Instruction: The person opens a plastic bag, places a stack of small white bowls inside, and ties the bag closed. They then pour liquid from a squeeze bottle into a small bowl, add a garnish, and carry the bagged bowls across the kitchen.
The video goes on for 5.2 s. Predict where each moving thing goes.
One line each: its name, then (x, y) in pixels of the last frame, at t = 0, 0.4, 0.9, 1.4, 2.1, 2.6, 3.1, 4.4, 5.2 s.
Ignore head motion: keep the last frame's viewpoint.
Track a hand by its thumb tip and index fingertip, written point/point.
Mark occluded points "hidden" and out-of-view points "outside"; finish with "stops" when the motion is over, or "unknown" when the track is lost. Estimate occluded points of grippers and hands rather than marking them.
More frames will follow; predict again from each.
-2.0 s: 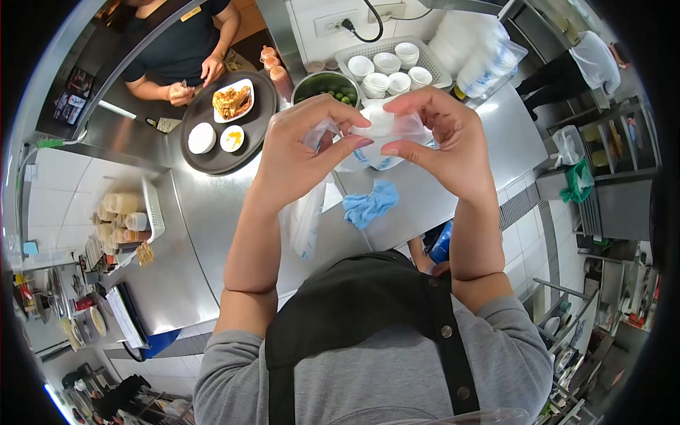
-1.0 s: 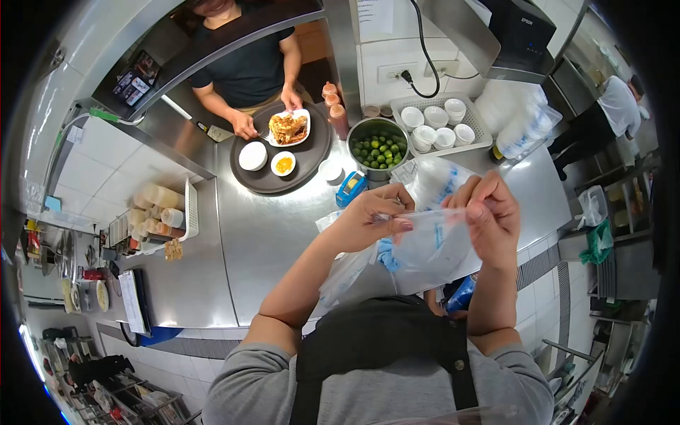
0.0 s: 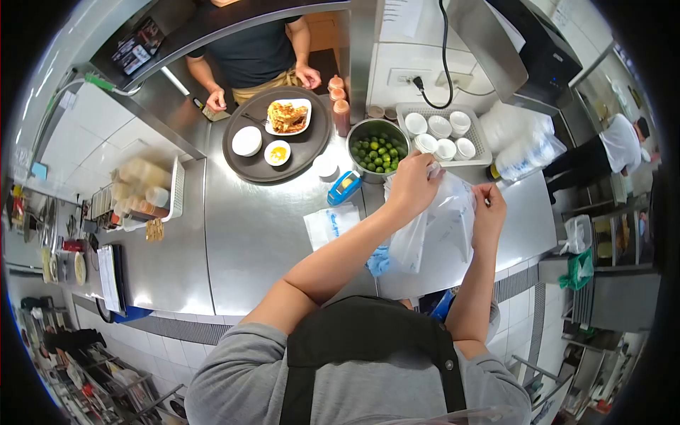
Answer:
clear plastic bag with blue print: (448, 218) (445, 214) (455, 220) (453, 215) (445, 198) (451, 198) (460, 188) (457, 192) (450, 198)
clear plastic bag with blue print: (407, 239) (403, 248) (395, 227) (384, 252) (385, 248) (399, 242) (388, 242) (399, 245) (405, 250)
left hand: (438, 172)/(436, 169) (437, 178)/(434, 174) (432, 176)/(430, 185) (422, 206)/(426, 179) (429, 215)/(425, 181) (443, 205)/(441, 178) (434, 210)/(429, 177) (432, 199)/(424, 185) (434, 206)/(423, 183)
right hand: (476, 188)/(474, 192) (478, 193)/(477, 197) (466, 197)/(461, 196) (456, 223)/(468, 208) (437, 222)/(451, 201) (451, 200)/(465, 191) (449, 214)/(464, 194) (452, 211)/(465, 193) (442, 212)/(460, 193)

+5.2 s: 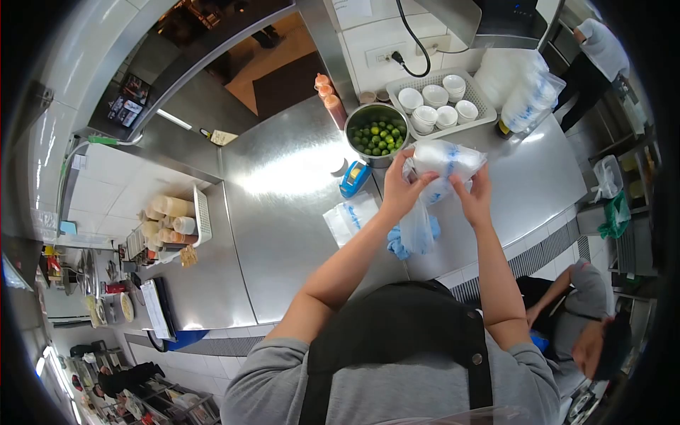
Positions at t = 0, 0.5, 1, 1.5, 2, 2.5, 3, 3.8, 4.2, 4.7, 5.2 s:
clear plastic bag with blue print: (416, 226) (398, 267) (413, 266) (422, 249) (431, 222) (431, 194) (468, 219) (439, 205) (434, 192) (444, 158) (441, 161)
left hand: (436, 175)/(420, 154) (377, 223)/(367, 212) (388, 217)/(385, 194) (415, 216)/(402, 187) (439, 206)/(434, 200) (431, 176)/(424, 180) (478, 222)/(491, 210) (434, 159)/(433, 156) (428, 145)/(427, 148) (411, 168)/(408, 151) (432, 173)/(416, 157)
right hand: (449, 179)/(463, 156) (419, 244)/(418, 226) (400, 238)/(400, 227) (414, 222)/(414, 215) (464, 204)/(460, 184) (487, 181)/(485, 173) (489, 207)/(490, 200) (486, 165)/(486, 162) (469, 140)/(467, 144) (474, 159)/(472, 145) (447, 184)/(454, 147)

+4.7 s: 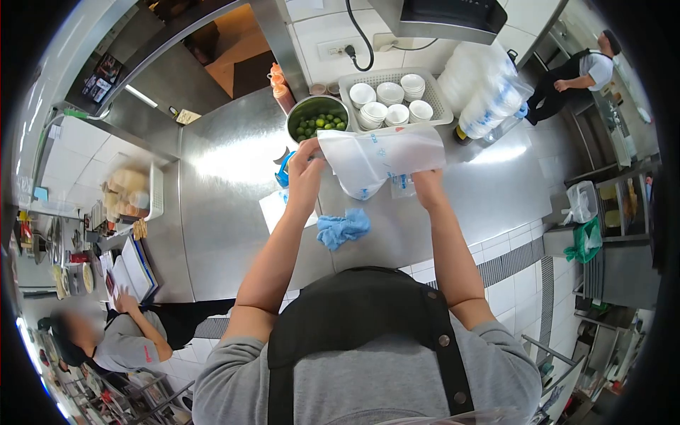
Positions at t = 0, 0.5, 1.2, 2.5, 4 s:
clear plastic bag with blue print: (380, 155) (375, 157) (381, 155) (370, 157) (367, 159)
left hand: (329, 160)/(331, 143) (353, 168)/(341, 150) (348, 162)/(342, 138) (341, 172)/(341, 164) (283, 212)/(279, 210)
right hand: (405, 157)/(407, 143) (369, 181)/(383, 143) (372, 171)/(390, 130) (362, 180)/(384, 145) (344, 245)/(347, 230)

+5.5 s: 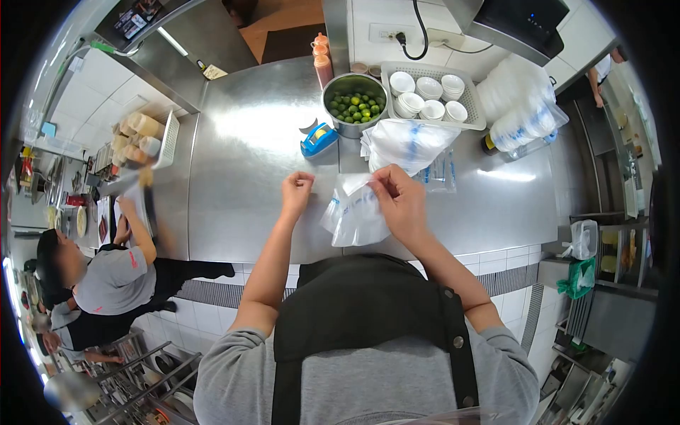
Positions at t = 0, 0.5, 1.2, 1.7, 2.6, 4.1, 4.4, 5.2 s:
clear plastic bag with blue print: (359, 207) (369, 199) (395, 194) (420, 213) (415, 230) (419, 133) (436, 137) (435, 141)
clear plastic bag with blue print: hidden hidden hidden (351, 182) (376, 224) (371, 141) (387, 142) (392, 172)
left hand: (312, 183)/(311, 175) (362, 198)/(352, 192) (350, 202)/(350, 187) (383, 181)/(360, 181) (400, 190)/(401, 204) (367, 146)/(381, 124) (396, 148)/(390, 125) (393, 146)/(390, 137)
right hand: (372, 184)/(376, 185) (395, 167)/(389, 160) (443, 159)/(445, 159) (424, 177)/(427, 177) (435, 190)/(440, 194) (442, 147)/(443, 126) (411, 161)/(427, 129) (406, 163)/(418, 137)

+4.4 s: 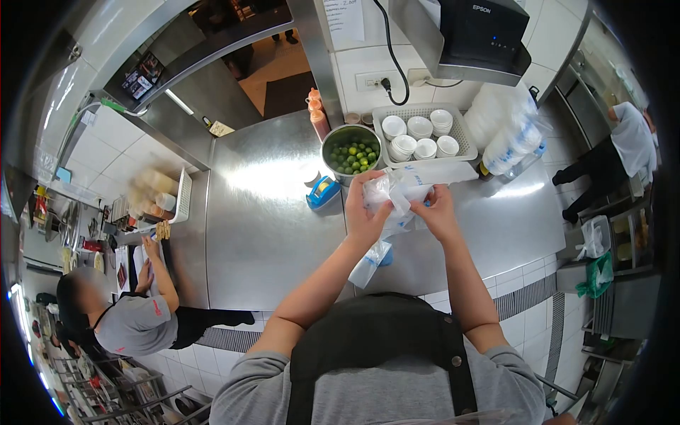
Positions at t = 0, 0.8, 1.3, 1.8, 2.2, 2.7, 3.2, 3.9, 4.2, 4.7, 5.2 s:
clear plastic bag with blue print: (378, 193) (388, 218) (390, 220) (393, 233) (385, 229) (401, 224) (393, 230) (373, 209) (385, 217) (388, 223) (395, 232)
left hand: (387, 197)/(380, 177) (386, 194)/(383, 186) (388, 181)/(384, 169) (382, 180)/(382, 182) (381, 186)/(380, 187) (396, 173)/(389, 163) (379, 184)/(381, 183) (377, 202)/(377, 200) (384, 168)/(386, 159) (383, 173)/(382, 173) (377, 170)/(378, 174)
right hand: (403, 206)/(416, 173) (399, 209)/(408, 182) (411, 200)/(424, 180) (401, 208)/(413, 188) (401, 214)/(414, 191) (407, 198)/(420, 175) (405, 210)/(423, 184) (425, 211)/(440, 193) (419, 202)/(436, 176) (413, 210)/(432, 183) (408, 207)/(426, 184)

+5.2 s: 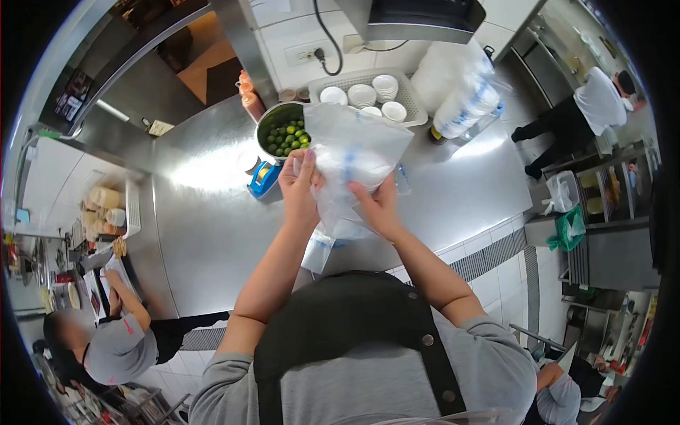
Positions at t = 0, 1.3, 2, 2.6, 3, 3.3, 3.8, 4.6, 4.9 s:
clear plastic bag with blue print: (354, 151) (350, 163) (355, 164) (350, 161) (355, 162) (365, 166) (353, 168) stops
clear plastic bag with blue print: (338, 218) (327, 220) (339, 214) (319, 187) (309, 171) (337, 187) (318, 203) (294, 225) (314, 228)
left hand: (308, 152)/(311, 156) (316, 168)/(309, 154) (317, 163)/(315, 156) (316, 176)/(322, 166) (308, 163)/(305, 151) (352, 152)/(347, 144) (336, 154)/(333, 150) (226, 194)/(272, 172) (237, 209)/(297, 169)
right hand: (351, 187)/(369, 159) (356, 188)/(372, 147) (345, 182)/(360, 150) (349, 176)/(367, 143) (352, 180)/(364, 152) (355, 183)/(373, 143) (360, 175)/(371, 154) (345, 238)/(343, 225) (349, 232)/(349, 219)

